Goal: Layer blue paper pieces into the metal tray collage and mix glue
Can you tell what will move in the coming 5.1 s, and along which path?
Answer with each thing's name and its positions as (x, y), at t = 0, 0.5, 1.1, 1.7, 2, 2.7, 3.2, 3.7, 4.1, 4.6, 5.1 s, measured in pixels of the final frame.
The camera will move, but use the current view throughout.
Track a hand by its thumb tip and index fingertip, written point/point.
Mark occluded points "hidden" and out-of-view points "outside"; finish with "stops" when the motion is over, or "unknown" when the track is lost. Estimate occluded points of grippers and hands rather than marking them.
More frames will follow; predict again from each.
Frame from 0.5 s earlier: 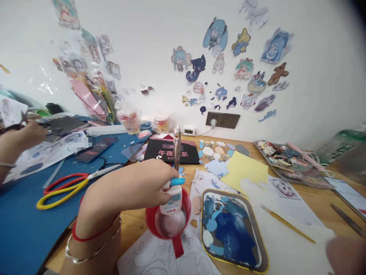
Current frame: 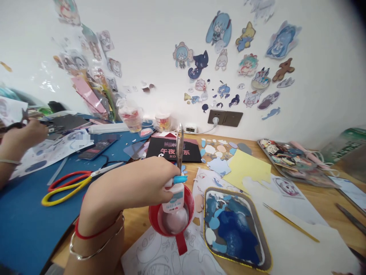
white squeeze pouch with printed label: hidden (170, 196) (177, 196) (178, 198) (175, 197) (178, 197) (177, 198) (177, 196) stops
bright blue pen-like tool: hidden (176, 176) (184, 184) (188, 190) (182, 184) (185, 184) (184, 188) (184, 186) stops

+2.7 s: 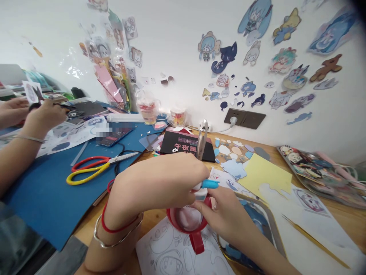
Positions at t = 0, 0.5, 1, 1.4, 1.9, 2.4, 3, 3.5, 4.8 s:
left hand: (195, 187)/(186, 190) (193, 186)/(185, 192) (189, 183)/(184, 190) (193, 187)/(185, 192) (192, 185)/(187, 188) (190, 182)/(186, 190) (198, 189)/(188, 190) (192, 188)/(186, 193) (204, 191)/(196, 193)
right hand: (193, 201)/(195, 203) (194, 200)/(194, 204) (194, 199)/(195, 201) (196, 199)/(194, 202) (195, 198)/(195, 203) (193, 199)/(201, 208) (194, 196)/(200, 206) (197, 197)/(199, 208) (200, 196)/(194, 195)

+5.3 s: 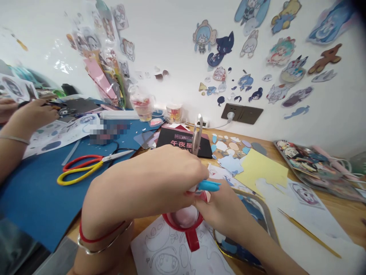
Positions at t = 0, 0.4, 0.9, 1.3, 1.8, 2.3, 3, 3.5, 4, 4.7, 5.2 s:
white squeeze pouch with printed label: (194, 190) (195, 190) (194, 188) (199, 189) (199, 190) (194, 192) (192, 192) (198, 198) (196, 198) (202, 196) (213, 205)
bright blue pen-like tool: (209, 186) (209, 185) (203, 181) (213, 176) (212, 171) (210, 176) (209, 174) (216, 184) (213, 185) (222, 182) (230, 193)
left hand: (200, 191)/(188, 193) (198, 185)/(186, 191) (197, 192)/(187, 188) (194, 179)/(190, 184) (201, 181)/(191, 187) (199, 193)/(196, 187) (195, 192)/(193, 187) (196, 192)/(197, 193) (198, 199)/(193, 195) (203, 195)/(202, 189) (207, 198)/(210, 194)
right hand: (194, 194)/(192, 200) (195, 193)/(190, 198) (192, 196)/(189, 194) (186, 205)/(188, 198) (191, 203)/(193, 186) (191, 206)/(188, 175) (193, 212)/(194, 200) (196, 212)/(200, 206) (197, 207)/(196, 202) (201, 209)/(205, 207) (204, 213)/(203, 214)

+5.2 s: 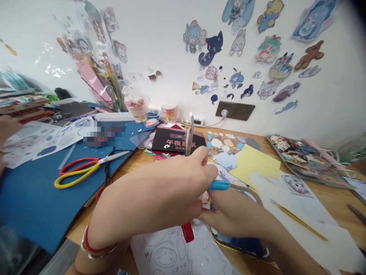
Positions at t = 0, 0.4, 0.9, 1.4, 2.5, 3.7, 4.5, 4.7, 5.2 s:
white squeeze pouch with printed label: (204, 197) (199, 192) hidden hidden (205, 188) (206, 187) hidden hidden hidden
bright blue pen-like tool: (219, 185) (214, 175) (228, 168) (229, 170) (217, 169) (218, 171) (224, 169) (223, 170) (220, 171)
left hand: (198, 191)/(201, 187) (194, 183)/(196, 180) (203, 175)/(205, 174) (207, 172)/(207, 172) (202, 168)/(201, 172) (203, 169)/(201, 172) (208, 171)/(211, 169) (208, 172)/(209, 171) (206, 170)/(207, 173)
right hand: (196, 205)/(195, 206) (195, 198)/(201, 200) (200, 195)/(206, 199) (199, 194)/(209, 200) (183, 196)/(187, 185) (185, 195)/(187, 193) (190, 192)/(193, 192) (189, 191)/(187, 188) (188, 196)/(189, 191)

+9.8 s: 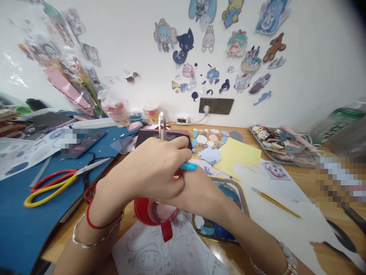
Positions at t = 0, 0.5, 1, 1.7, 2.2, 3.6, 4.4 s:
bright blue pen-like tool: (189, 167) (189, 166) (188, 166) (187, 167) (188, 167) (189, 154) (194, 158)
left hand: (174, 171)/(176, 170) (174, 171)/(176, 169) (174, 172)/(175, 170) (173, 172)/(175, 171) (175, 170)/(177, 169) (185, 153)/(183, 156) (177, 152)/(180, 159)

